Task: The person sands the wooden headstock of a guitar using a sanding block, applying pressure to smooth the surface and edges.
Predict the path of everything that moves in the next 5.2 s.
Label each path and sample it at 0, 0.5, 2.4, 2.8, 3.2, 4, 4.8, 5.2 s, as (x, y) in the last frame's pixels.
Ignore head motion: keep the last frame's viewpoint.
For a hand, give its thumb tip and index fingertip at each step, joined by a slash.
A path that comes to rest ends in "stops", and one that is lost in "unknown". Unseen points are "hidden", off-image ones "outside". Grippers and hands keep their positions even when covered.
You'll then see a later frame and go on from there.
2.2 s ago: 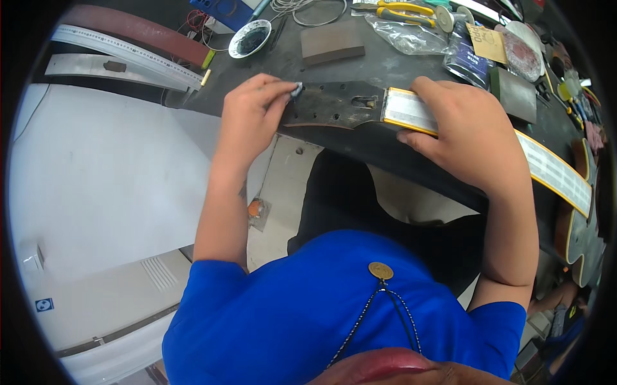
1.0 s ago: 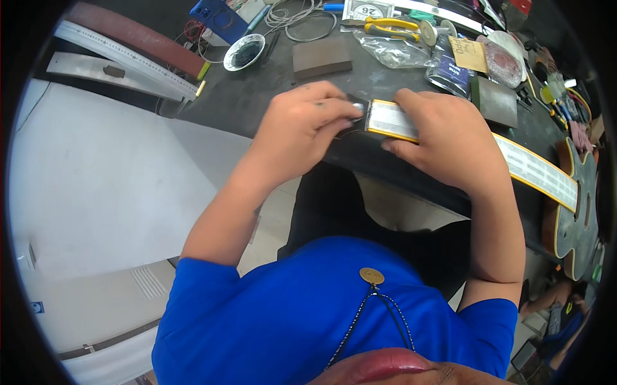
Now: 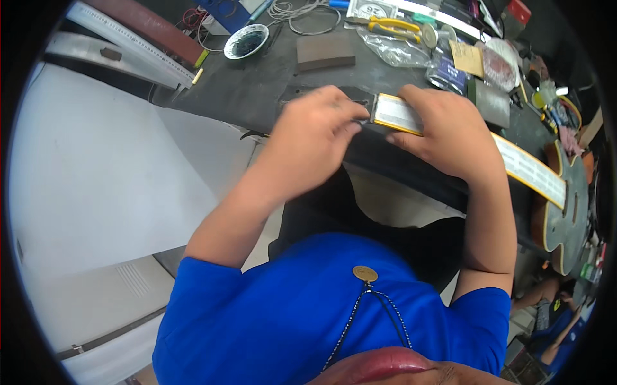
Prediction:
small stained cloth wad: (360, 121) (251, 81) (256, 72) (258, 72) (260, 70) (251, 71) (322, 19) (322, 19)
left hand: (352, 132)/(362, 120) (243, 88)/(253, 80) (257, 77)/(258, 64) (259, 74)/(258, 65) (256, 72)/(257, 65) (254, 77)/(255, 57) (280, 48)/(282, 34) (286, 51)/(288, 39)
right hand: (398, 136)/(416, 110) (402, 137)/(412, 102) (394, 130)/(414, 102) (390, 152)/(405, 131) (373, 169)/(385, 166) (378, 168)/(387, 166) (386, 163)/(392, 164) (388, 165)/(395, 166)

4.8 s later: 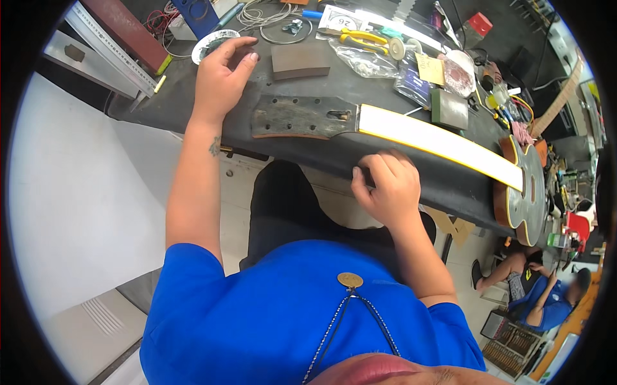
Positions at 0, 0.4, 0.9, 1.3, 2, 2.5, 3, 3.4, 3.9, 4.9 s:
brown sanding block: (300, 61) (300, 61) (300, 61) (300, 61) (300, 61) (300, 61) (300, 61) (303, 51) (275, 99) (251, 111)
left hand: (253, 55)/(255, 41) (258, 59)/(261, 46) (262, 59)/(264, 52) (264, 60)/(267, 53) (255, 57)/(261, 51) (247, 58)/(255, 52) (269, 61)/(273, 49) (300, 63)/(297, 36) (279, 116)/(278, 82) (253, 131)/(262, 97)
right hand: (360, 169)/(367, 169) (362, 171)/(370, 171) (332, 164)/(353, 105) (242, 197)/(240, 131) (243, 197)/(253, 141) (249, 262)/(256, 239) (349, 163)/(365, 174) (347, 167)/(363, 177) (338, 134)/(354, 91) (346, 137)/(355, 124)

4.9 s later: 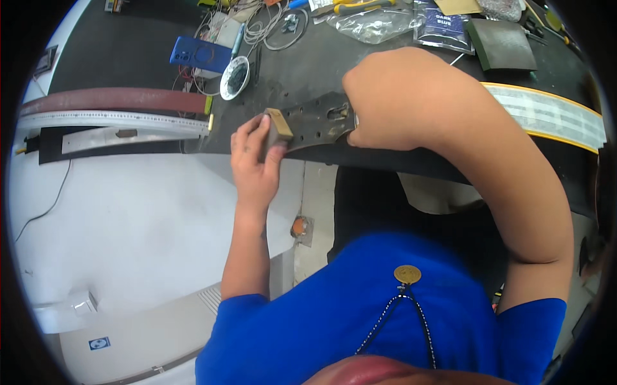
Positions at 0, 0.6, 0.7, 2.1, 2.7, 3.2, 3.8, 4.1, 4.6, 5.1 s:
brown sanding block: (276, 129) (303, 114) (308, 133) (290, 112) (319, 130) (327, 122) (310, 106) (322, 100) (332, 101) (337, 100)
guitar with taped fretboard: (511, 106) (520, 109) (519, 108) (517, 105) (513, 108) (514, 109) (511, 107) (533, 107) (534, 108) (527, 109)
left hand: (290, 143)/(280, 112) (300, 141)/(294, 109) (303, 145)/(295, 114) (300, 137)/(291, 105) (305, 145)/(299, 111) (318, 141)/(312, 105) (317, 134)/(312, 93) (319, 134)/(316, 96) (329, 137)/(329, 96) (328, 129)/(325, 91)
right hand: (373, 127)/(386, 104) (372, 127)/(387, 105) (374, 127)/(389, 105) (371, 129)/(384, 105) (369, 125)/(384, 101) (371, 127)/(384, 107) (386, 119)/(392, 106) (417, 115)/(420, 107) (420, 116)/(423, 106) (418, 122)/(418, 112)

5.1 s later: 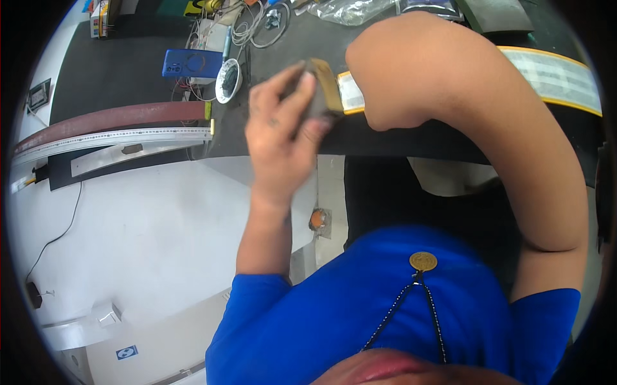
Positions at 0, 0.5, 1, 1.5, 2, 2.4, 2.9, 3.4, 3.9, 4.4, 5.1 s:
brown sanding block: (321, 90) (322, 94) (324, 101) (309, 113) (288, 126) (268, 136) (270, 113) (299, 103) (325, 101) (325, 103) (273, 135)
guitar with taped fretboard: (526, 73) (522, 75) (524, 76) (532, 73) (543, 70) (543, 70) (536, 71) (530, 70) (532, 74) (528, 74) (535, 72)
left hand: (319, 122)/(309, 83) (314, 122)/(308, 84) (316, 129)/(311, 94) (307, 140)/(298, 109) (291, 153)/(278, 126) (287, 144)/(274, 120) (280, 130)/(269, 108) (304, 124)/(295, 93) (319, 124)/(310, 90) (318, 125)/(312, 88) (287, 152)/(272, 124)
right hand: (409, 101)/(409, 91) (402, 100)/(401, 92) (402, 101)/(401, 91) (404, 98)/(410, 86) (406, 96)/(411, 77) (407, 100)/(408, 77) (402, 99)/(404, 79) (402, 99)/(408, 87) (402, 97)/(399, 82) (409, 95)/(403, 84) (407, 98)/(410, 83)

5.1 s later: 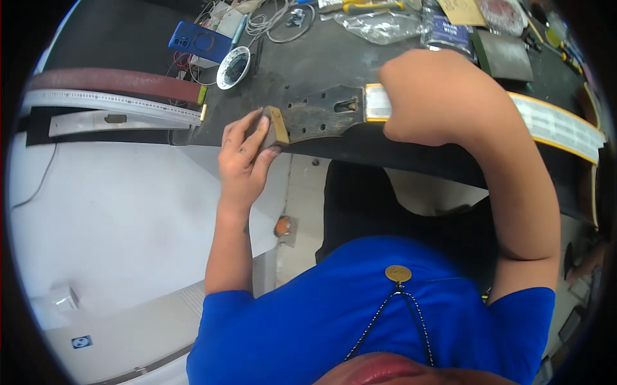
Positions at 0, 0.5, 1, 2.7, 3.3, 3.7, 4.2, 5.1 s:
brown sanding block: (274, 128) (238, 132) outside (304, 48) outside (475, 16) (248, 71) (340, 109)
guitar with taped fretboard: (528, 117) (545, 121) (545, 121) (545, 121) (545, 121) (545, 121) (545, 121) (537, 119)
left hand: (283, 148)/(277, 116) (245, 141)/(233, 113) outside outside outside outside (257, 89)/(244, 46) (338, 130)/(342, 101)
right hand: (417, 118)/(420, 106) (377, 116)/(377, 62) (342, 49)/outside (334, 111)/(306, 47) (385, 43)/outside (454, 31)/outside (359, 92)/(349, 9) (430, 116)/(459, 89)

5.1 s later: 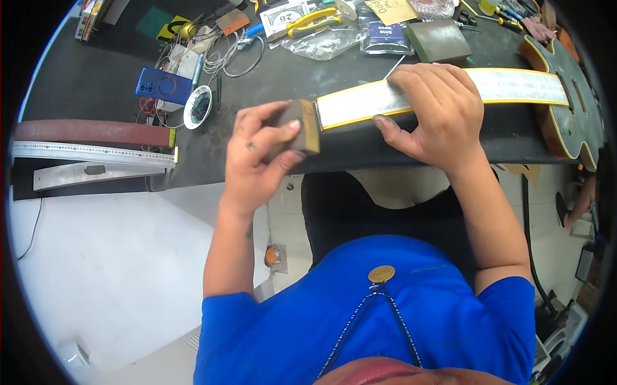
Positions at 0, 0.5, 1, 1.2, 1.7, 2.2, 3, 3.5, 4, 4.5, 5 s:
brown sanding block: (298, 128) (303, 129) (301, 130) (304, 123) (305, 119) (295, 116) (275, 104) (287, 96) (295, 94) (284, 101) (282, 105)
left hand: (300, 147)/(298, 120) (298, 145)/(296, 120) (293, 146)/(290, 122) (293, 142)/(288, 120) (293, 144)/(293, 122) (284, 136)/(282, 115) (284, 122)/(282, 100) (289, 115)/(288, 93) stops

